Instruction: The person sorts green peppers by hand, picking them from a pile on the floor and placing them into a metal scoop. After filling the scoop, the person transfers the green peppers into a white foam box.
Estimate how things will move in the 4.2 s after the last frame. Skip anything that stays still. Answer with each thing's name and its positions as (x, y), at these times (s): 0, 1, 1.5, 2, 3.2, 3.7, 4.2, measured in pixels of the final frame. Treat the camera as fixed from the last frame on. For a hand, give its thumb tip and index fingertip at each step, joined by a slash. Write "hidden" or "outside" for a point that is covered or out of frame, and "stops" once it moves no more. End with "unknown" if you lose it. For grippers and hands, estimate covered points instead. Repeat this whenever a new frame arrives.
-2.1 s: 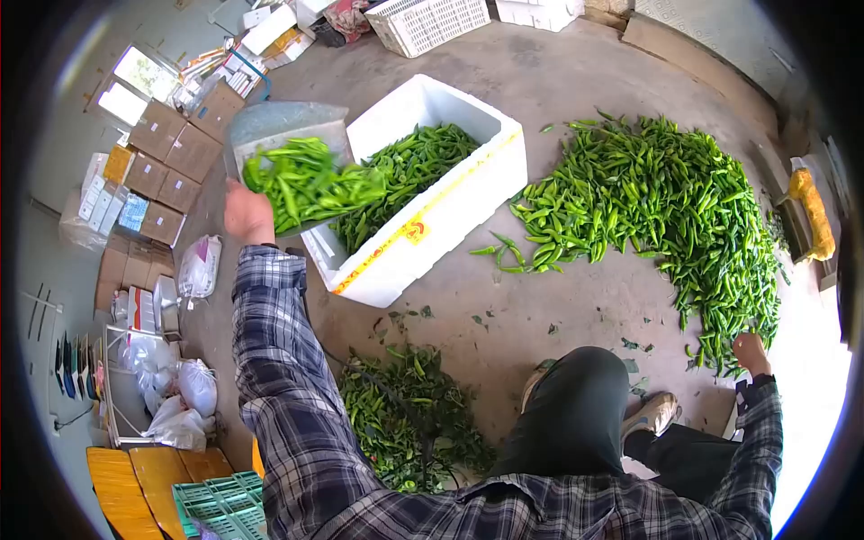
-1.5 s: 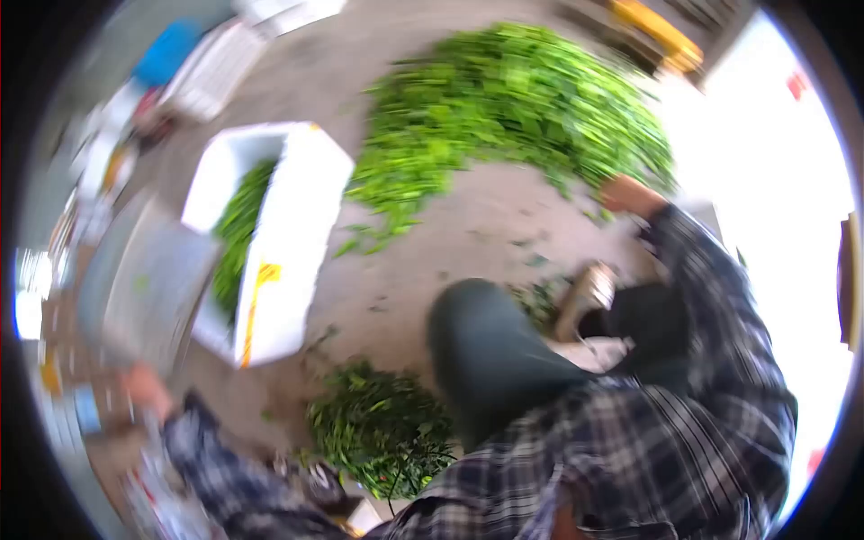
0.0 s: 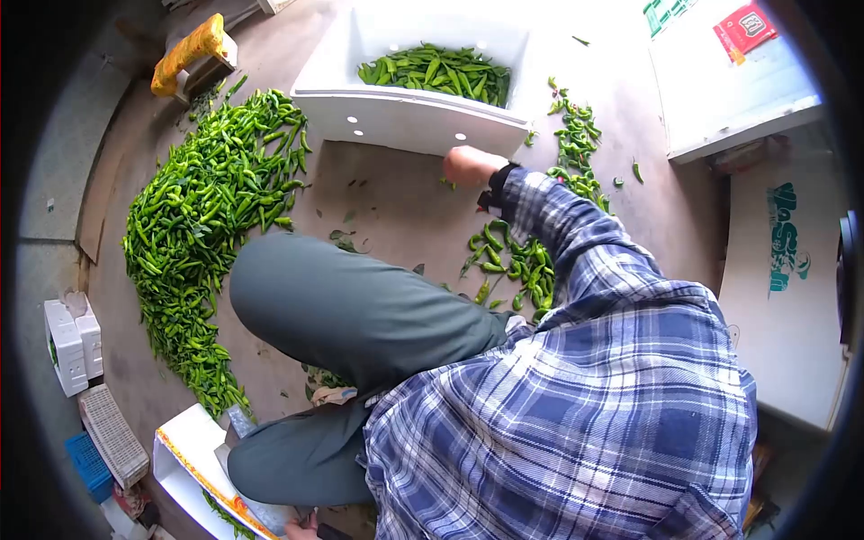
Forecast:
metal scoop: (246, 439) hidden hidden (362, 357) (284, 457) (306, 465) (291, 461)
left hand: (298, 500)/(297, 499) (304, 511)/(303, 510) (299, 515)/(298, 513) (297, 499)/(295, 497) (324, 487)/(325, 486) (345, 497)/(342, 495) (324, 495)/(321, 495)
right hand: (461, 177)/(464, 175) (465, 240)/(457, 233) (517, 232)/(517, 226) (522, 268)/(518, 262) (231, 145)/(241, 144) (186, 419)/(186, 415) (220, 402)/(221, 401)

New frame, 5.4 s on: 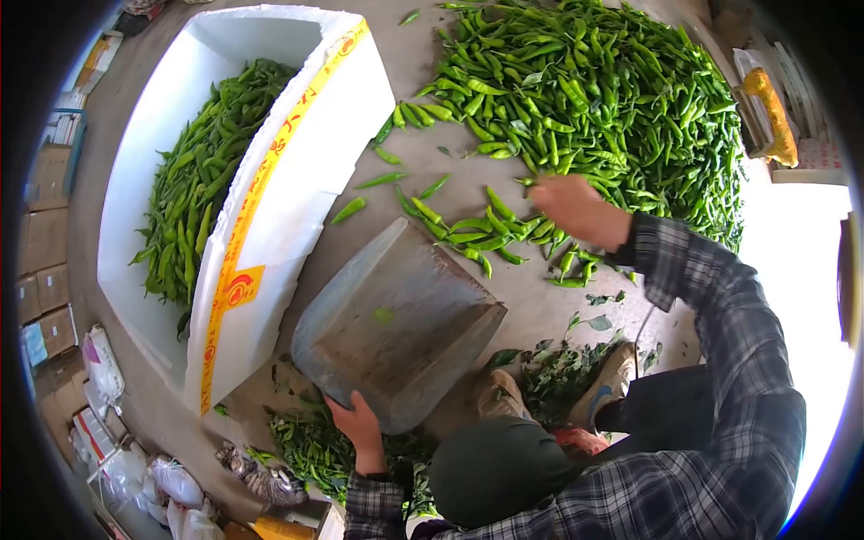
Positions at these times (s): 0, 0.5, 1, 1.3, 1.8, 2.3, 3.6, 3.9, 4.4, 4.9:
metal scoop: (394, 324) (388, 330) (395, 323) (396, 322) (398, 323) (398, 325) (396, 329) (418, 315) (431, 304) (438, 306)
curved light green pepper: hidden hidden hidden hidden hidden hidden hidden (539, 236) (452, 283) (452, 283)
left hand: (351, 394)/(328, 385) (332, 384)/(308, 379) (331, 384)/(307, 380) (331, 383)/(308, 381) (330, 382)/(307, 378) (330, 383)/(307, 379) (329, 381)/(303, 374) (344, 358)/(327, 342) (353, 341)/(331, 325) (363, 339)/(326, 314)
right hand: (546, 203)/(544, 203) (353, 212)/(349, 212) (381, 161)/(379, 158) (423, 148)/(426, 146) (466, 140)/(461, 125) (621, 209)/(615, 199) (519, 276)/(515, 269) (566, 267)/(565, 260) (546, 302)/(537, 302) (573, 343)/(566, 334)

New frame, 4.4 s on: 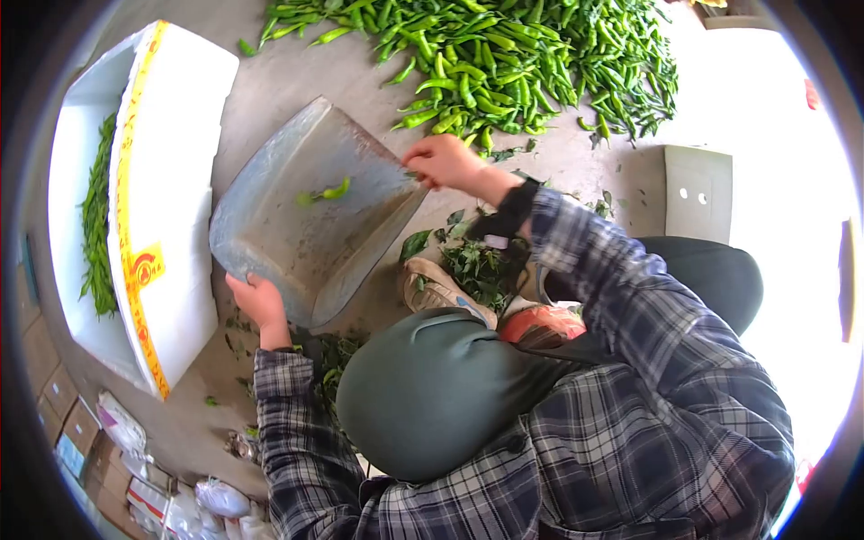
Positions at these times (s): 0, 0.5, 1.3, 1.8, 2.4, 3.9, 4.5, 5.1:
slender green pepper: hidden (451, 159) (318, 239) (275, 219) stops
dark green pepper: hidden hidden hidden (459, 163) (437, 157) hidden hidden hidden
left hand: (250, 274)/(229, 268) (255, 269)/(212, 258) (254, 266)/(213, 257) (253, 267)/(214, 257) (253, 267)/(215, 258) (251, 267)/(238, 256) (248, 267)/(235, 264) (248, 267)/(233, 265)
right hand: (412, 164)/(405, 168) (473, 203)/(463, 196) (450, 181)/(443, 173) (470, 172)/(464, 162) (453, 163)/(457, 157) (771, 162)/(767, 169) (440, 140)/(437, 135) (408, 159)/(412, 146)

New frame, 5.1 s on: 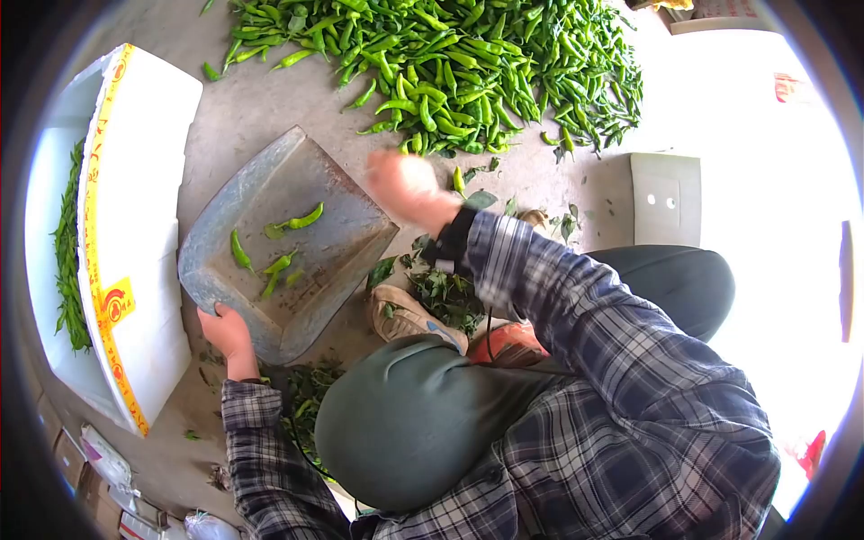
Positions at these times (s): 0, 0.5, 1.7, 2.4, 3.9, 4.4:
small green pepper: hidden (392, 169) (282, 283) stops
thin dark green pepper: hidden hidden hidden hidden (322, 252) (295, 280)
right hand: (370, 187)/(373, 172) (401, 181)/(406, 182) (470, 177)/(472, 174) (399, 158)/(386, 122) (330, 251)/(341, 246) (359, 152)/(372, 140)

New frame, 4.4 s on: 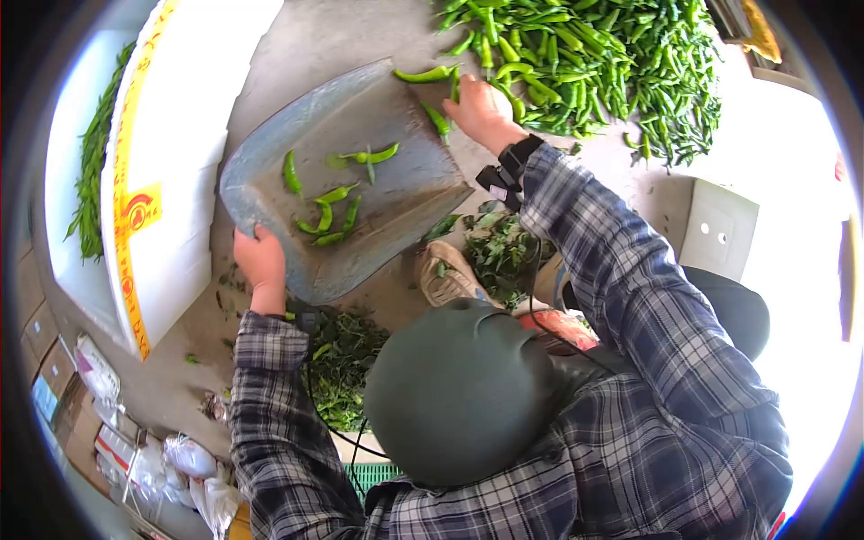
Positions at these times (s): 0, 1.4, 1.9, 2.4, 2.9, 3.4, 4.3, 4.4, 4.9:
long light green pepper: (424, 76) (424, 76) (404, 79) (376, 133) (349, 195) stops
right hand: (451, 99)/(466, 91) (339, 166)/(337, 161) (422, 82)/(426, 76) (516, 91)/(528, 90) (503, 107)/(515, 104) (524, 106)/(523, 96) (501, 116)/(504, 110) (491, 121)/(501, 111) (413, 153)/(411, 144)

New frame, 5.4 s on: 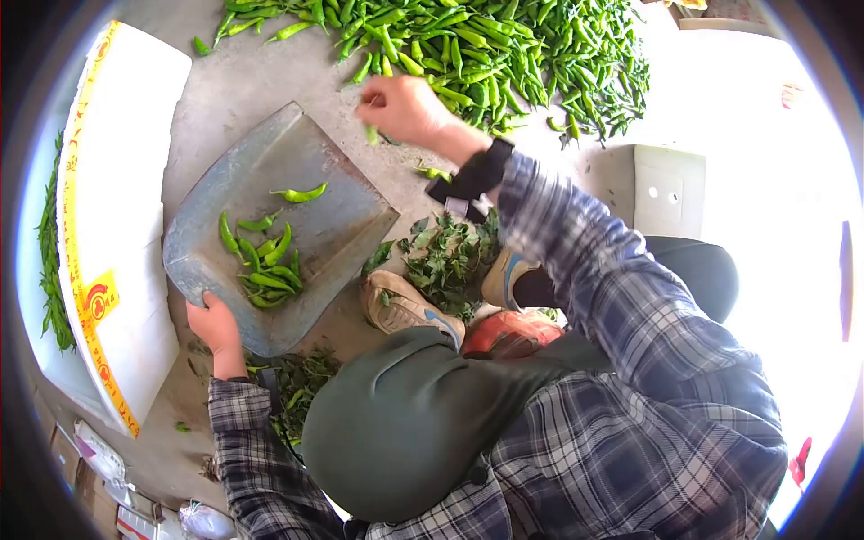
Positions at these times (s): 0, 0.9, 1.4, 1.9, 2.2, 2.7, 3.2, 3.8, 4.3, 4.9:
right hand: (364, 114)/(367, 104) (404, 155)/(404, 150) (479, 141)/(478, 131) (453, 158)/(448, 152) (471, 124)/(480, 115) (474, 121)/(482, 118) (683, 109)/(675, 107) (516, 114)/(512, 111) (424, 138)/(418, 143) (602, 199)/(609, 205)

